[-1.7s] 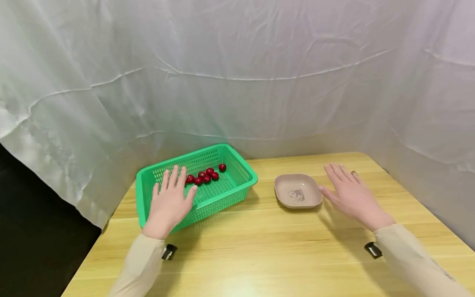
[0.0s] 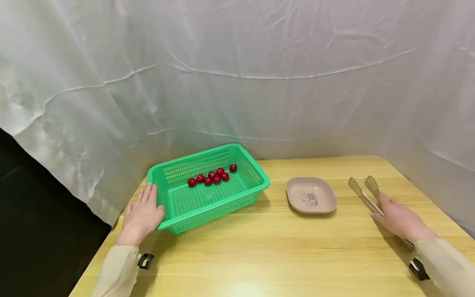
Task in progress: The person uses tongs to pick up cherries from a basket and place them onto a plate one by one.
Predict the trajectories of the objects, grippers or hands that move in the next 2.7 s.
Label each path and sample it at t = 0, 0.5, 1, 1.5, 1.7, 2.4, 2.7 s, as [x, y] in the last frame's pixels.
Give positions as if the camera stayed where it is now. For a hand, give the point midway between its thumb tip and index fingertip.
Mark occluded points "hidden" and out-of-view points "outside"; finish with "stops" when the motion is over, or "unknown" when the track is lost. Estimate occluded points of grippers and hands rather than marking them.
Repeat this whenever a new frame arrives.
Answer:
metal tongs: [380, 208] [369, 193] [342, 178] [320, 166] [308, 161] [272, 155] [260, 152]
right hand: [376, 205] [370, 193] [343, 178] [319, 165] [308, 161] [270, 154] [257, 151]

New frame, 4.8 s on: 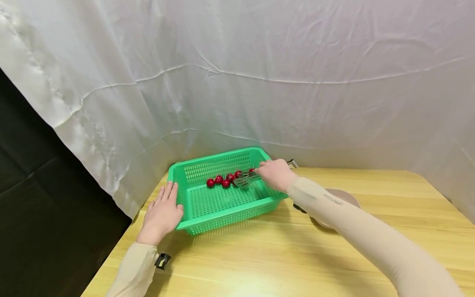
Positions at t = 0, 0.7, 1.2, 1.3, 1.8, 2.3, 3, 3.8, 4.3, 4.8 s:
metal tongs: [261, 173] [271, 174] [283, 175] [288, 175] [311, 174] [347, 182] [355, 203] [345, 192] [328, 178] [299, 174]
red cherry: [242, 180] [245, 175] [254, 172] [258, 171] [278, 166] [311, 173] [322, 194] [328, 214] stops
right hand: [262, 175] [268, 175] [283, 176] [287, 175] [314, 173] [343, 181] [354, 202] [339, 190] [324, 176] [295, 172]

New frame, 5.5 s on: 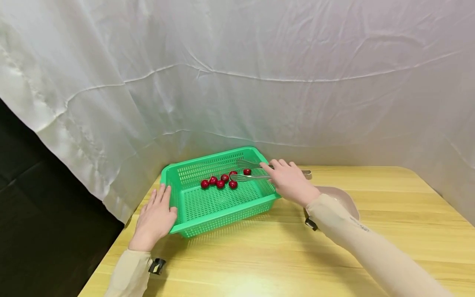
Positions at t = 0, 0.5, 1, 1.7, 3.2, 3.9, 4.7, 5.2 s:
metal tongs: [269, 173] [256, 176] [253, 178] [251, 181] [265, 179] [288, 177] [338, 182] [355, 199]
red cherry: [233, 184] [233, 184] [233, 184] [230, 184] [236, 177] [253, 171] [299, 169] [317, 189]
right hand: [265, 172] [253, 176] [251, 177] [248, 182] [263, 179] [288, 176] [337, 181] [351, 198]

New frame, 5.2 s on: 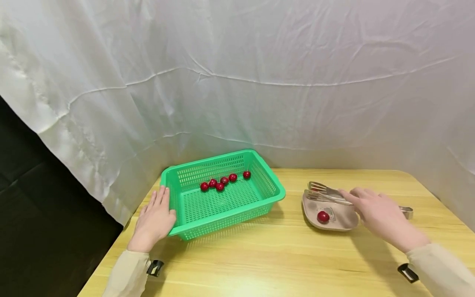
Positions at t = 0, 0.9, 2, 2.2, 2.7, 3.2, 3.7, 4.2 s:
metal tongs: [353, 201] [350, 204] [297, 173] [287, 170] [270, 168] [264, 169] [262, 169] [260, 169]
red cherry: [315, 191] [310, 202] [310, 202] [310, 202] hidden hidden hidden hidden
right hand: [350, 200] [349, 202] [293, 172] [283, 169] [266, 168] [264, 169] [261, 170] [258, 173]

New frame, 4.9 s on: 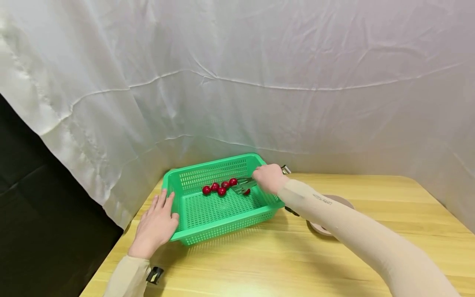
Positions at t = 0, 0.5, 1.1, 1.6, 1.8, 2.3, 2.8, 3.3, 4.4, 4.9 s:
metal tongs: hidden [260, 182] [260, 182] [261, 181] [264, 183] [272, 185] [286, 184] [311, 182] [360, 218] [350, 203]
red cherry: hidden [243, 187] [242, 187] [237, 183] [238, 183] [242, 183] [251, 179] [273, 171] [319, 209] [316, 214]

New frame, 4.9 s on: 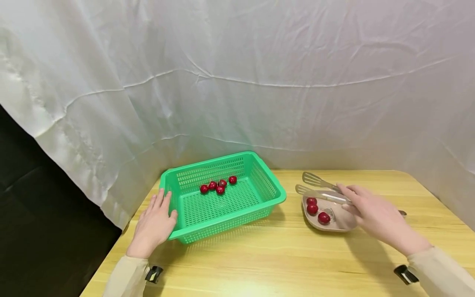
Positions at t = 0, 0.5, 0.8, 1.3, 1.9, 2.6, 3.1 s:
metal tongs: [346, 197] [319, 174] [297, 169] [265, 166] [258, 167] [254, 173] [250, 177]
right hand: [340, 196] [314, 171] [294, 167] [262, 166] [255, 168] [253, 176] [248, 180]

